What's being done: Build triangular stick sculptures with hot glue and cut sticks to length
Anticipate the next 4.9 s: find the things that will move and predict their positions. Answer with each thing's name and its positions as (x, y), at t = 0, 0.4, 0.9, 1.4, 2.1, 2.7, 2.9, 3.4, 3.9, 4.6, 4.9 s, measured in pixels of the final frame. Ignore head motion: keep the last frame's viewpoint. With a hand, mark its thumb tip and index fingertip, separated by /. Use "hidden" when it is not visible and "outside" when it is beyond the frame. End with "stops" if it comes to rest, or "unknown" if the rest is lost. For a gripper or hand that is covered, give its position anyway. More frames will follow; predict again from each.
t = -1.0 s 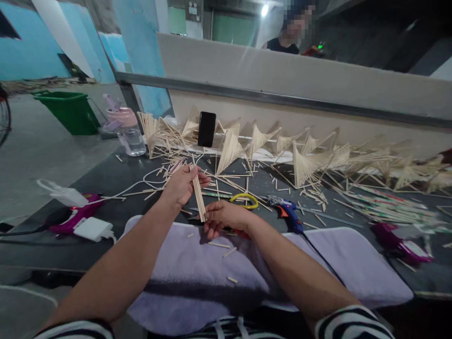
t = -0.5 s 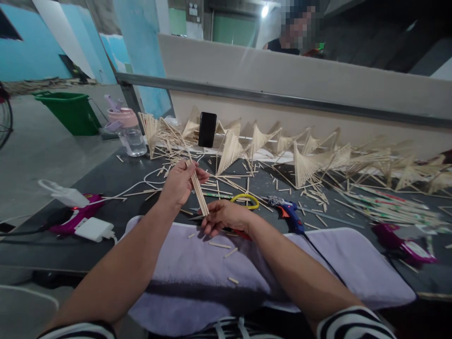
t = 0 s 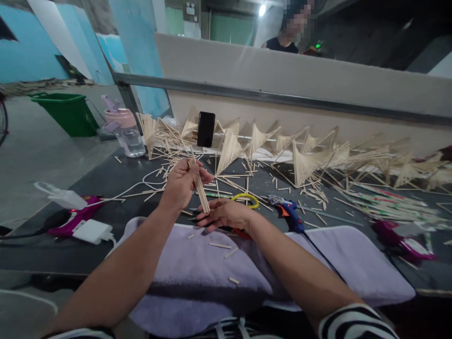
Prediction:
bundle of wooden sticks: (201, 190) (204, 188) (203, 188) (202, 191) (191, 195) (188, 192) (190, 193) (196, 198) (197, 199) (197, 202) (197, 203)
scissors with red and yellow handles: (239, 215) (239, 215) (239, 215) (239, 215) (234, 221) (247, 185) (242, 194) (240, 197) (239, 199) (235, 204) (236, 200)
left hand: (199, 164)/(200, 165) (205, 170)/(205, 169) (206, 172)/(206, 172) (203, 170)/(204, 169) (195, 166)/(197, 166) (194, 164)/(198, 167) (200, 167)/(203, 172) (212, 176)/(211, 184) (215, 181)/(211, 189) (217, 183)/(213, 191) (217, 187)/(209, 194)
right hand: (208, 218)/(200, 211) (210, 211)/(201, 206) (208, 207)/(200, 206) (208, 210)/(198, 209) (242, 209)/(229, 201) (256, 196)/(237, 176) (231, 206)/(230, 194) (242, 206)/(233, 185) (238, 207)/(230, 190) (235, 212)/(228, 198) (238, 209)/(229, 192)

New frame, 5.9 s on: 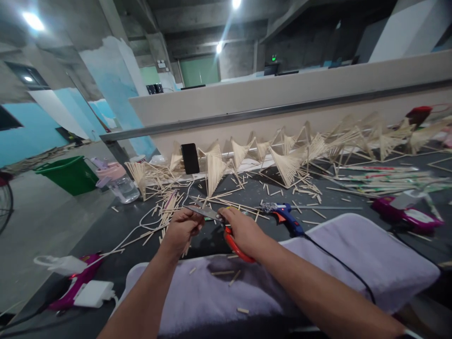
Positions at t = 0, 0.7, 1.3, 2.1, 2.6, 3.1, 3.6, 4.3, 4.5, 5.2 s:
bundle of wooden sticks: (189, 238) (187, 232) (188, 232) (190, 236) (189, 239) (180, 236) (182, 230) (174, 228) (173, 227) (181, 226)
scissors with red and yellow handles: (225, 227) (225, 227) (226, 226) (225, 226) (227, 230) (232, 217) (228, 238) (228, 252) stops
single long wooden stick: hidden hidden hidden hidden hidden hidden hidden (223, 204) (212, 202) (199, 196)
left hand: (204, 215)/(202, 221) (203, 216)/(199, 224) (204, 220)/(197, 233) (206, 219)/(199, 231) (208, 220)/(204, 229) (191, 207)/(194, 212) (178, 198)/(179, 198) (168, 197)/(169, 198) (166, 198)/(166, 199) (174, 199)/(178, 198)
right hand: (230, 230)/(219, 215) (231, 233)/(216, 218) (232, 234)/(218, 218) (230, 236)/(219, 220) (230, 236)/(221, 222) (233, 223)/(227, 209) (236, 244)/(223, 225) (240, 205)/(235, 204) (229, 203)/(226, 202) (216, 209)/(214, 211)

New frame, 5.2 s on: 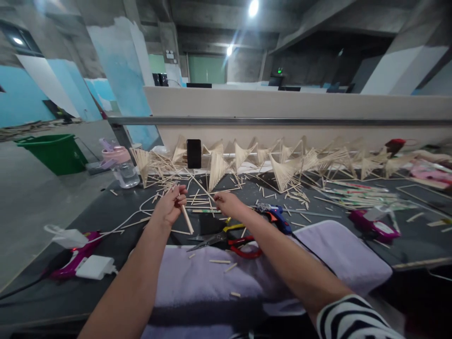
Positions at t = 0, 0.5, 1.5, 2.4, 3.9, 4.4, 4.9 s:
bundle of wooden sticks: (184, 213) (192, 211) (193, 211) (199, 199) stops
single long wooden stick: (203, 188) (200, 197) (186, 205) (196, 192) (207, 194) (211, 193) (207, 194)
left hand: (180, 188)/(184, 187) (185, 190)/(188, 191) (182, 188)/(184, 189) (202, 197)/(202, 195) stops
right hand: (217, 202)/(214, 204) (207, 214)/(209, 213) (203, 229)/(203, 227) (205, 219)/(205, 221) (209, 218)/(208, 218) (212, 221)/(206, 214) (210, 220)/(208, 218)

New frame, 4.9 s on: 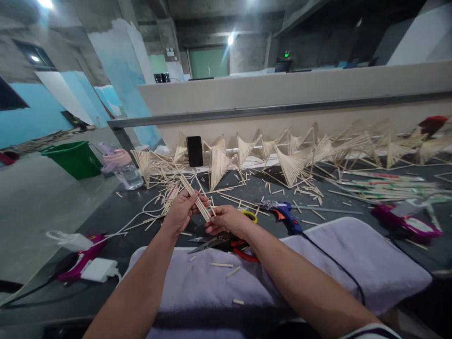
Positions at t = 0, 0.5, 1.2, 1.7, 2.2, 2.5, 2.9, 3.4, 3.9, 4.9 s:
right hand: (209, 222)/(208, 220) (207, 220)/(210, 219) (209, 217)/(209, 219) (208, 220)/(211, 221) (209, 221)/(210, 221) (208, 220)/(210, 221) (207, 217)/(208, 219) (208, 221)/(207, 224) (206, 224)/(204, 223) (210, 226)/(207, 229)

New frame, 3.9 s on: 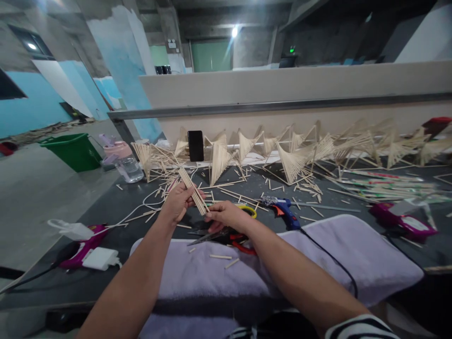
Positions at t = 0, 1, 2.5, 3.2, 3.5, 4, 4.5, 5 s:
bundle of wooden sticks: (194, 192) (193, 191) (195, 193) (195, 194) (195, 194) (195, 193) (210, 207) (217, 223)
left hand: (197, 189)/(196, 187) (197, 188)/(196, 187) (199, 190)/(198, 188) (199, 189)/(198, 188) (199, 189)/(198, 188) (199, 189)/(197, 189) (215, 206)/(217, 204) (221, 221)/(222, 223)
right hand: (206, 217)/(203, 216) (209, 219)/(206, 222) (210, 217)/(206, 218) (210, 217)/(207, 218) (210, 216)/(206, 217) (210, 216)/(207, 219) (221, 191)/(215, 186) (222, 195)/(218, 197)

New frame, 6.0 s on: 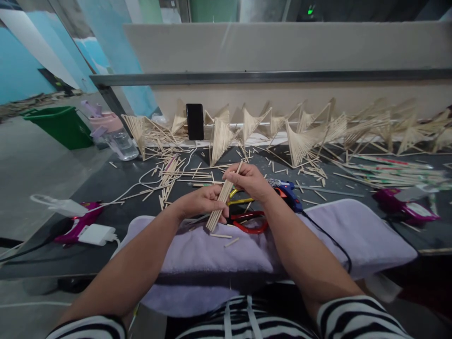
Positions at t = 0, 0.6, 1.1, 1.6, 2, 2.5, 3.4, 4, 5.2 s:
bundle of wooden sticks: (220, 205) (219, 195) (202, 181) (191, 180) (180, 169) (188, 167) (198, 170) (197, 171) (202, 173)
scissors with red and yellow handles: (237, 215) (237, 215) (237, 215) (227, 218) (254, 207) (248, 195) (240, 181) (241, 182) (237, 182)
left hand: (228, 207)/(228, 203) (229, 189)/(228, 197) (211, 177)/(210, 186) (203, 174)/(203, 181) (189, 164)/(192, 172) (193, 167)/(196, 173) (201, 172)/(198, 181) (202, 174)/(200, 182) (206, 176)/(209, 177)
right hand: (228, 175)/(226, 178) (229, 172)/(226, 175) (238, 165)/(233, 158) (241, 225)/(221, 202) (254, 212)/(242, 191) unknown

